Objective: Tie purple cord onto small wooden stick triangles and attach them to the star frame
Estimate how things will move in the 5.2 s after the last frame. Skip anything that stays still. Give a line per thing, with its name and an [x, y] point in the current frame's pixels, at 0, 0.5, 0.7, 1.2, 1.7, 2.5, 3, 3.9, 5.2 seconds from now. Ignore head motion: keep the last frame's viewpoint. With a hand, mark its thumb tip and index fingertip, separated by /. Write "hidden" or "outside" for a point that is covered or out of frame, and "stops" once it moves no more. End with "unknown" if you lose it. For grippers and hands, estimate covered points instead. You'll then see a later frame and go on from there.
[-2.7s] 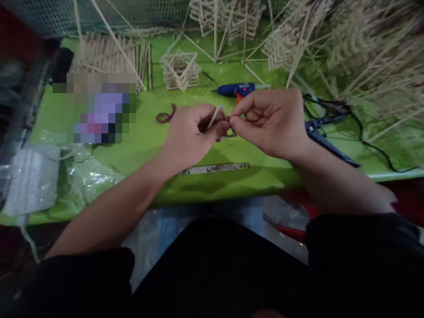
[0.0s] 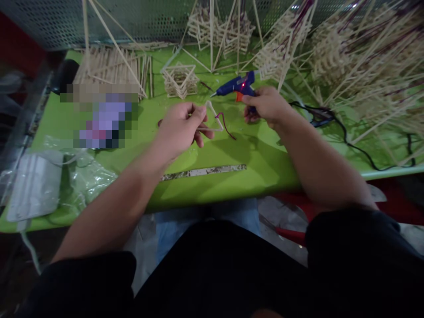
small wooden stick triangle: [211, 120] [196, 110] [200, 116] [196, 104] [201, 106] [201, 108] [203, 111] [206, 108] [195, 99]
short purple cord: [224, 124] [211, 109] [214, 109] [207, 98] [213, 104] [214, 106] [217, 109] [219, 104] [210, 94]
blue hot glue gun: [240, 86] outside [260, 21] [284, 16] [279, 40] [273, 73] [267, 72] [264, 82] [271, 40]
left hand: [212, 101]/[204, 121] [198, 96]/[194, 111] [199, 110]/[201, 112] [199, 94]/[196, 105] [202, 92]/[202, 107] [204, 94]/[201, 110] [204, 96]/[205, 111] [200, 93]/[200, 106] [196, 91]/[186, 100]
right hand: [233, 97]/[246, 102] [251, 75]/[249, 72] [243, 85]/[242, 93] [251, 101]/[244, 110] unknown

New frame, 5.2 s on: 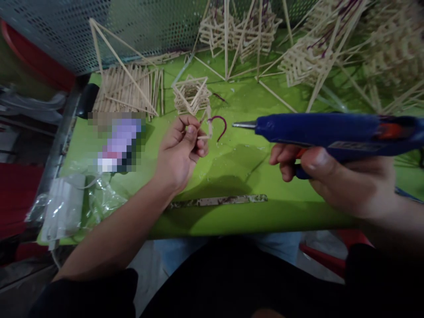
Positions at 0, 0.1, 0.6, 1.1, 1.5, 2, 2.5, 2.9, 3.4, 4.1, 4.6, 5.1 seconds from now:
small wooden stick triangle: [205, 127] [208, 126] [216, 130] [208, 124] [214, 136] [216, 136] [218, 137] [216, 139] [210, 135] [208, 130] [221, 139] [224, 140]
short purple cord: [223, 121] [223, 117] [230, 133] [220, 131] [223, 142] [223, 143] [225, 144] [224, 146] [222, 144] [224, 135] [233, 147] [241, 148]
blue hot glue gun: [344, 124] [348, 121] [353, 117] [315, 152] [296, 170] [298, 171] [299, 170] [287, 175] [285, 174] [272, 103] [261, 112] [262, 116]
left hand: [205, 121]/[194, 128] [205, 121]/[197, 131] [216, 129]/[205, 135] [198, 122]/[198, 134] [209, 134]/[204, 146] [209, 136]/[202, 150] [215, 141]/[209, 151] [214, 137]/[207, 151] [208, 128]/[201, 144] [197, 122]/[194, 136] [210, 135]/[209, 148] [213, 136]/[208, 150]

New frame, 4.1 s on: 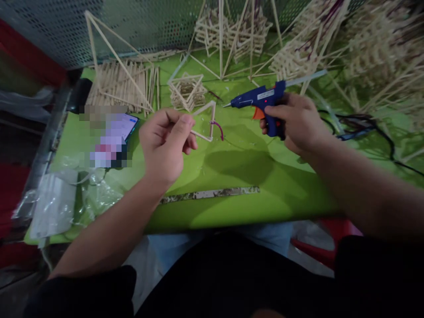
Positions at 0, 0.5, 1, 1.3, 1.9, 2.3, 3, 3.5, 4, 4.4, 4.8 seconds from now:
small wooden stick triangle: [204, 122] [217, 130] [219, 131] [220, 132] [222, 138] [219, 139] [232, 151] [238, 162] [234, 162] [235, 166] [234, 171]
short purple cord: [219, 127] [227, 137] [235, 141] [235, 142] [237, 149] [235, 149] [243, 154] [239, 160] [231, 162] [235, 166] [238, 173]
blue hot glue gun: [264, 101] [254, 110] stops
left hand: [194, 113]/[190, 129] [206, 125]/[205, 139] [210, 126]/[204, 142] [218, 130]/[207, 143] [216, 131]/[207, 144] [212, 124]/[206, 138] [241, 163]/[229, 135] [247, 176]/[237, 154] [238, 174]/[233, 168] [237, 180]/[233, 173] [237, 186]/[236, 178]
right hand: [257, 105]/[265, 107] [261, 107]/[268, 112] [235, 152]/[236, 160] [239, 155]/[242, 163] [239, 164]/[242, 171] [243, 158]/[247, 169] [246, 149]/[246, 159] [237, 159]/[238, 165] [233, 160]/[236, 158] [244, 152]/[238, 151] [242, 171]/[232, 174]

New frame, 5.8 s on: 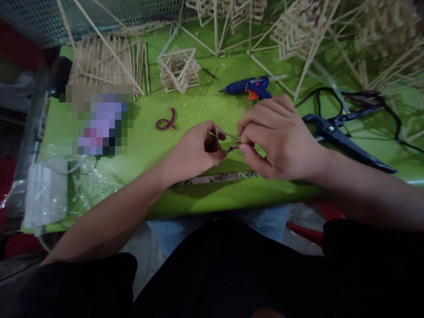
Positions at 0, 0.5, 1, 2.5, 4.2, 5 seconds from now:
small wooden stick triangle: [226, 143] [218, 121] [211, 110] [239, 145] [220, 133] [179, 94]
short purple cord: [235, 147] [234, 131] [232, 126] [253, 129] [246, 146] [215, 94]
left hand: [226, 156]/[222, 142] [218, 135]/[207, 119] [215, 121]/[195, 114] [207, 116]/[203, 126] [225, 131]/[209, 140] [181, 84]/[177, 110]
right hand: [240, 149]/[246, 149] [244, 137]/[261, 146] [240, 142]/[267, 153] [249, 111]/[275, 127] [250, 171]/[282, 165] [265, 146]/[245, 127]

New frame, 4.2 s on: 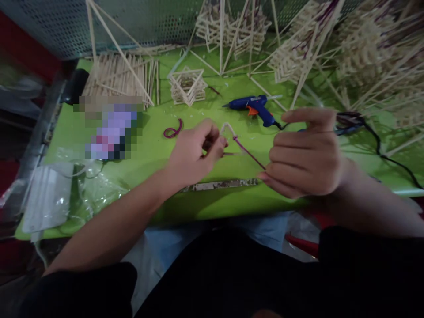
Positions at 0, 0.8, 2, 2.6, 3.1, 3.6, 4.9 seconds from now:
small wooden stick triangle: [227, 142] [192, 108] [173, 98] [188, 107] [207, 112] [209, 113] [238, 133]
short purple cord: [250, 155] [226, 110] [189, 94] [202, 101] [219, 111] [223, 112] [246, 120]
left hand: [232, 141]/[217, 148] [195, 100]/[189, 121] [172, 79]/[173, 110] [190, 99]/[190, 118] [210, 108]/[204, 127] [214, 112]/[205, 129] [234, 131]/[234, 147]
right hand: [254, 177]/[282, 173] [272, 154]/[252, 138] [259, 173]/[240, 161] [338, 95]/[281, 125] [272, 135]/[296, 107] [266, 141]/[292, 108] [309, 107]/[280, 95]

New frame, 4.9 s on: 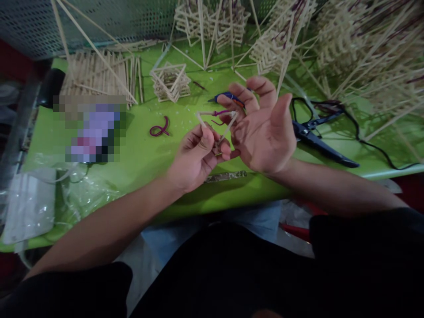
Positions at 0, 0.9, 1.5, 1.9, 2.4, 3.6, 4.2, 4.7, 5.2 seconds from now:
small wooden stick triangle: [217, 126] [208, 119] [216, 126] [214, 129] [217, 135] [220, 138] [219, 136] [209, 123] [197, 121]
short purple cord: [224, 112] [218, 107] [226, 122] [225, 127] [230, 132] [235, 135] [234, 132] [225, 126] [232, 113]
left hand: [212, 124]/[216, 140] [208, 117]/[209, 136] [221, 134]/[205, 142] [216, 129]/[204, 139] [218, 132]/[207, 140] [222, 134]/[206, 142] [221, 132]/[205, 143] [210, 122]/[200, 132] [194, 122]/[187, 115]
right hand: [279, 95]/[254, 85] [270, 105]/[248, 95] [229, 122]/[227, 128] [229, 128]/[236, 134] [230, 131]/[242, 140] [235, 138]/[251, 142] [229, 136]/[252, 139] [217, 143]/[228, 143] [273, 83]/[270, 89]

